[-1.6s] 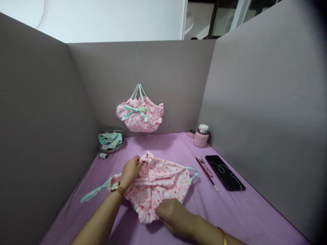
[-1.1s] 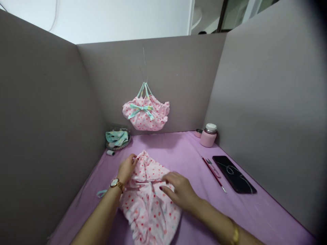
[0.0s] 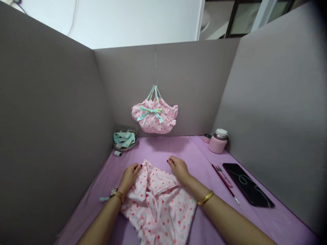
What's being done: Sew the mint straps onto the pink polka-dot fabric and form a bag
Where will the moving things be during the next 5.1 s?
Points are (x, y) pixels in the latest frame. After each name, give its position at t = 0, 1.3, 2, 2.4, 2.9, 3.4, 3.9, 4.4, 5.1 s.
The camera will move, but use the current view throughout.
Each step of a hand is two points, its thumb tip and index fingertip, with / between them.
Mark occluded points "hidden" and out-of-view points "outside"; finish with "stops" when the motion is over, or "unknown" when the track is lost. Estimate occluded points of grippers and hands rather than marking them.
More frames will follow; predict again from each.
pink polka-dot fabric bag with mint straps: (159, 201) (157, 207) (158, 206) (158, 206) (159, 207) (157, 218) (157, 209) (157, 207) (156, 201)
left hand: (142, 166)/(142, 166) (148, 169)/(149, 169) (149, 171)/(150, 166) (147, 174)/(151, 172) (150, 173)/(148, 172) (145, 188)/(145, 171) outside outside (119, 187)/(118, 192)
right hand: (165, 162)/(165, 161) (154, 170)/(151, 170) (155, 169)/(152, 169) (154, 166)/(153, 167) (154, 166)/(155, 166) (158, 182)/(159, 182) outside (178, 166)/(175, 160) (187, 189)/(192, 193)

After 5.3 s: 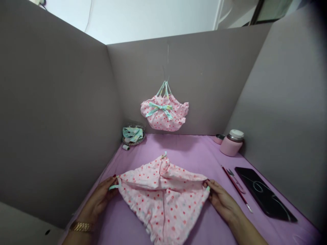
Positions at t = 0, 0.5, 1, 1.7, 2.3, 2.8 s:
pink polka-dot fabric bag with mint straps: (164, 196) (164, 205) (167, 200) (162, 193) (170, 201) (173, 200)
left hand: (118, 177)/(116, 180) (124, 181)/(123, 175) (132, 174)/(125, 166) (196, 191)/(199, 190) (128, 171)/(124, 171) (162, 157)/(165, 157)
right hand: (204, 180)/(206, 185) (207, 181)/(204, 184) (212, 179)/(211, 182) (225, 206)/(227, 208) (223, 188)/(216, 181) (200, 171)/(191, 170)

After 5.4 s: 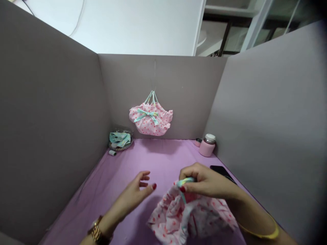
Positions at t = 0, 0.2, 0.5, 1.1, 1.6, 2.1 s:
pink polka-dot fabric bag with mint straps: (186, 215) (169, 211) (164, 205) (155, 193) (159, 196) (153, 194)
left hand: (154, 185)/(151, 175) (159, 200)/(161, 199) (144, 192)/(146, 192) (136, 185)/(141, 184) (128, 191)/(133, 194) (143, 173)/(140, 159)
right hand: (180, 186)/(185, 190) (177, 184)/(180, 185) (179, 178)/(175, 181) (187, 227)/(168, 200) (148, 217)/(139, 213) (166, 228)/(156, 238)

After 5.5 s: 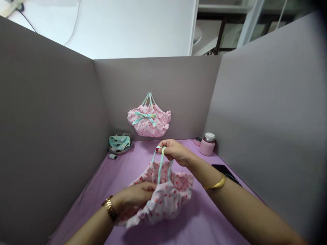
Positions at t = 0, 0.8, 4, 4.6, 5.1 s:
pink polka-dot fabric bag with mint straps: (161, 196) (159, 185) (169, 190) (165, 186) (168, 193)
left hand: (158, 186)/(165, 190) (144, 165)/(145, 164) (165, 175)/(167, 168) (147, 193)/(144, 201) (155, 195)/(156, 179)
right hand: (154, 150)/(159, 151) (152, 153)/(155, 152) (149, 150)/(146, 152) (164, 151)/(167, 154) (164, 156)/(169, 157)

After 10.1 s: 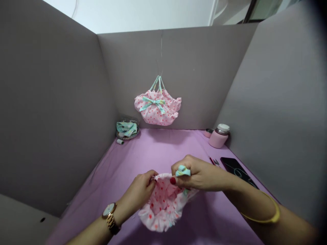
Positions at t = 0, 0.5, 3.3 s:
pink polka-dot fabric bag with mint straps: (163, 201) (174, 192) (169, 206)
left hand: (155, 180)/(160, 183) (177, 162)/(178, 169) (195, 169)/(186, 178)
right hand: (172, 184)/(185, 186) (166, 151)/(167, 155) unknown

